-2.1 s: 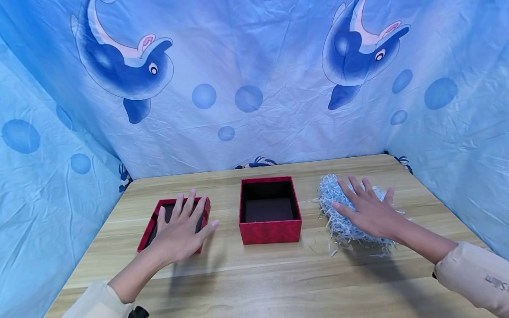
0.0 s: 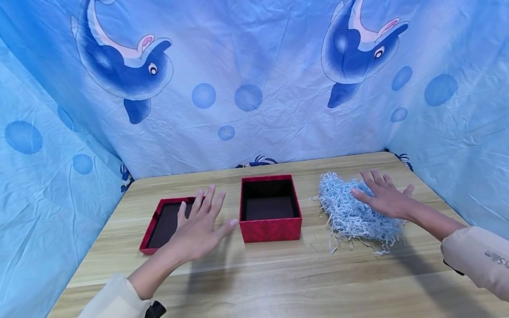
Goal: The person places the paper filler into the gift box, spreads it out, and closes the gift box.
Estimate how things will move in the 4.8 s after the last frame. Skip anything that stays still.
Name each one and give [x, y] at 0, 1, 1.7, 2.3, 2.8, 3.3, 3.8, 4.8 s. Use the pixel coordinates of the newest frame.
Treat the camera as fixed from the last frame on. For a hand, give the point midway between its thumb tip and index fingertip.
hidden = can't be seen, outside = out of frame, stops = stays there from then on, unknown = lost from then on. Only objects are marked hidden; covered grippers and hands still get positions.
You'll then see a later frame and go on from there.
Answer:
left hand: [225, 207] [240, 207] [244, 209] stops
right hand: [357, 180] [361, 176] [362, 177] [360, 179] [361, 176] [357, 181] [350, 188] [343, 207]

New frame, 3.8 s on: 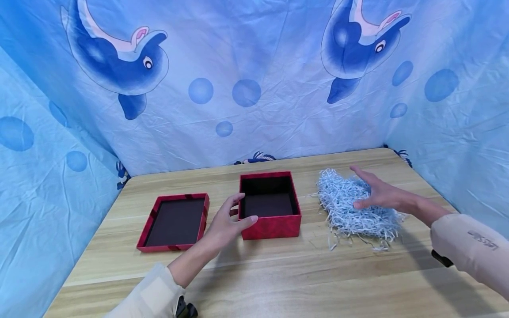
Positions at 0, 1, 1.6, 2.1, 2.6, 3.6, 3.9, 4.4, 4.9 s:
light blue shredded paper filler: [354, 209] [350, 210] [349, 209] [351, 208] [351, 207] [349, 193] [346, 189] [334, 180] [313, 178]
right hand: [350, 185] [343, 204] [343, 202] [346, 201] [348, 199] [346, 182] [340, 178] [328, 169] [312, 166]

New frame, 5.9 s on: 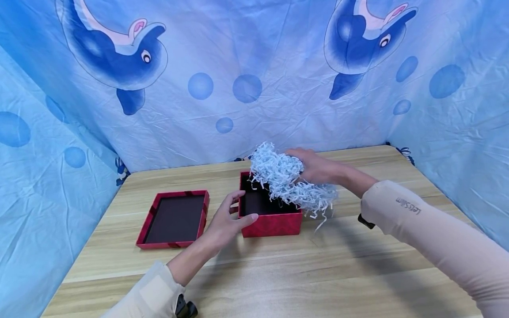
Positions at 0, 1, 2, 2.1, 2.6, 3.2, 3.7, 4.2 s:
light blue shredded paper filler: [288, 179] [269, 186] [261, 190] [261, 190] [260, 191] stops
right hand: [285, 168] [262, 177] [251, 179] [252, 179] [252, 183] [241, 175] [245, 184] [247, 195]

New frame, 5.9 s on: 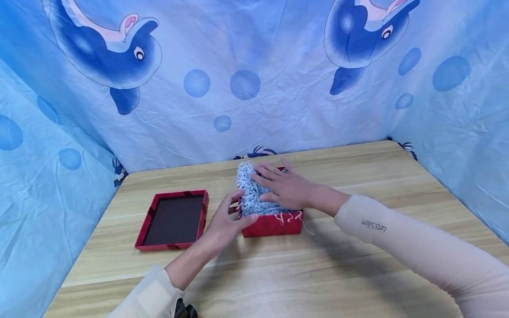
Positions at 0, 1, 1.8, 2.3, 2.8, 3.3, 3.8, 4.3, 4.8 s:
right hand: [251, 188] [277, 191] [286, 208] [274, 203] [268, 194] [266, 195] [262, 201] [256, 202] [258, 191]

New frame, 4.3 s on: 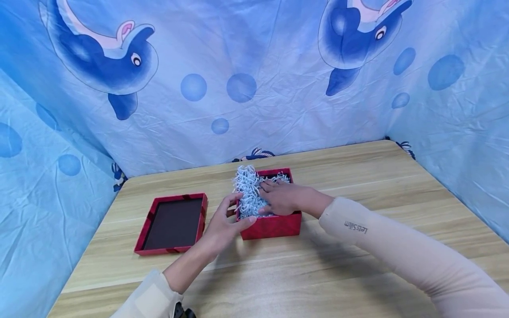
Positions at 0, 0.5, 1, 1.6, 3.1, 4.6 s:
right hand: [254, 203] [255, 192] [241, 188] [244, 204] [248, 199] unknown

